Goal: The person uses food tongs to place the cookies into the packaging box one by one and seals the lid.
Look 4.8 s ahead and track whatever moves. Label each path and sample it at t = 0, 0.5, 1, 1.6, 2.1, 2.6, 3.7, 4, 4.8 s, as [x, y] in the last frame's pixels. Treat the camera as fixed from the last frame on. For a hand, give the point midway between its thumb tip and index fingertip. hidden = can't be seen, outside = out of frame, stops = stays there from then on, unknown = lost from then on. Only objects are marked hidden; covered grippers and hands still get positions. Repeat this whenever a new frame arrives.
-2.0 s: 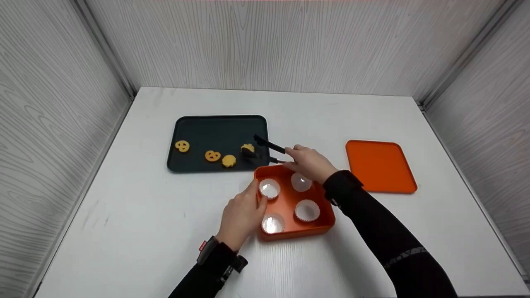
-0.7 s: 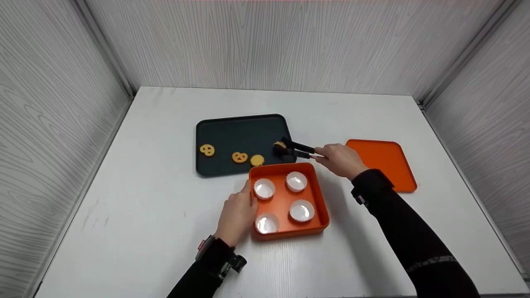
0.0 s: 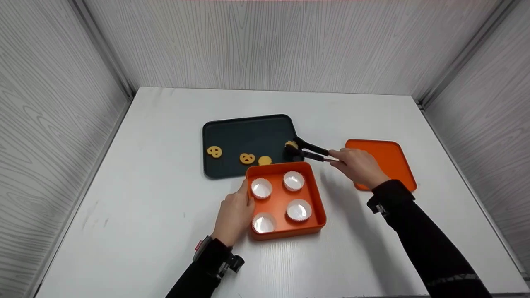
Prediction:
black-tipped metal food tongs: [321, 154] [328, 163] [334, 182] [331, 184] [330, 181] [332, 175] [288, 159] [291, 158] [307, 154]
flower-shaped cookie: [291, 146] [291, 151] [295, 175] [294, 177] [294, 175] [296, 182] stops
round scalloped cookie: [265, 161] [265, 161] [265, 161] [265, 161] [265, 161] [265, 161] [265, 161] [267, 155] [283, 148]
right hand: [326, 158] [335, 167] [341, 184] [336, 186] [335, 183] [338, 178] [294, 162] [296, 162] [310, 158]

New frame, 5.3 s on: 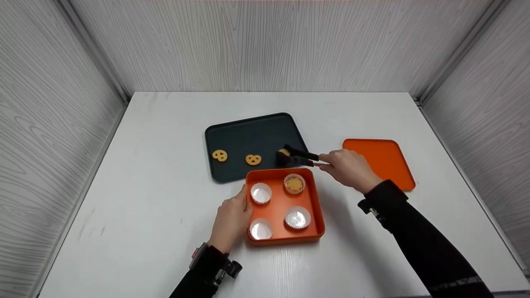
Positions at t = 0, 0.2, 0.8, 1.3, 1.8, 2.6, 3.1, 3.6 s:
black-tipped metal food tongs: [312, 160] [315, 160] [313, 167] [306, 179] [299, 189] [297, 192] [297, 191] [303, 185]
round scalloped cookie: [284, 153] [286, 152] [278, 157] [268, 173] [262, 185] [261, 190] [261, 191] [261, 195]
right hand: [318, 165] [321, 166] [318, 171] [311, 181] [305, 189] [300, 191] [301, 191] [308, 186]

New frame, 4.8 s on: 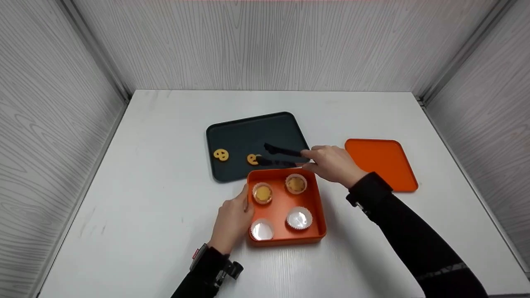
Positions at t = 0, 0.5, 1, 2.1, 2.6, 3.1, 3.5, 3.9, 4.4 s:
black-tipped metal food tongs: [296, 158] [289, 159] [285, 159] [287, 158] [293, 157] [306, 156] [318, 161] [329, 169] [337, 180]
pretzel-shaped cookie: [254, 159] [254, 159] [255, 156] [256, 155] [263, 150] [272, 147] [281, 150] [289, 157] [295, 172]
right hand: [299, 159] [293, 158] [288, 159] [288, 158] [296, 157] [311, 161] [324, 166] [335, 174] [344, 184]

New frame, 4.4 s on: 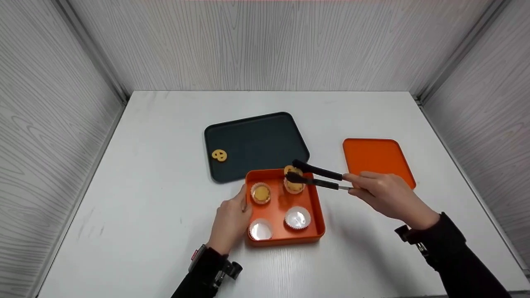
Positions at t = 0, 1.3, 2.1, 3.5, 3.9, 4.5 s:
black-tipped metal food tongs: [335, 180] [337, 212] [335, 211] [336, 202] [335, 194] [332, 175]
pretzel-shaped cookie: [293, 172] [297, 213] stops
right hand: [343, 183] [344, 212] [341, 211] [344, 202] [343, 194] [338, 178]

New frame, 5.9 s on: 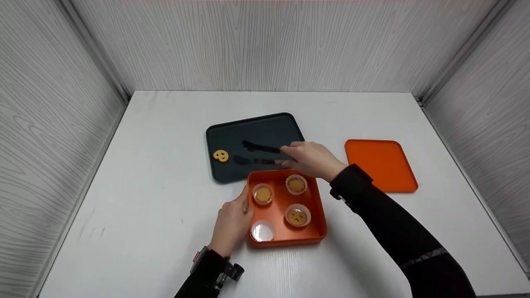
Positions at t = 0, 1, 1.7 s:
black-tipped metal food tongs: [276, 156] [251, 155] [255, 154]
right hand: [279, 156] [255, 154] [259, 154]

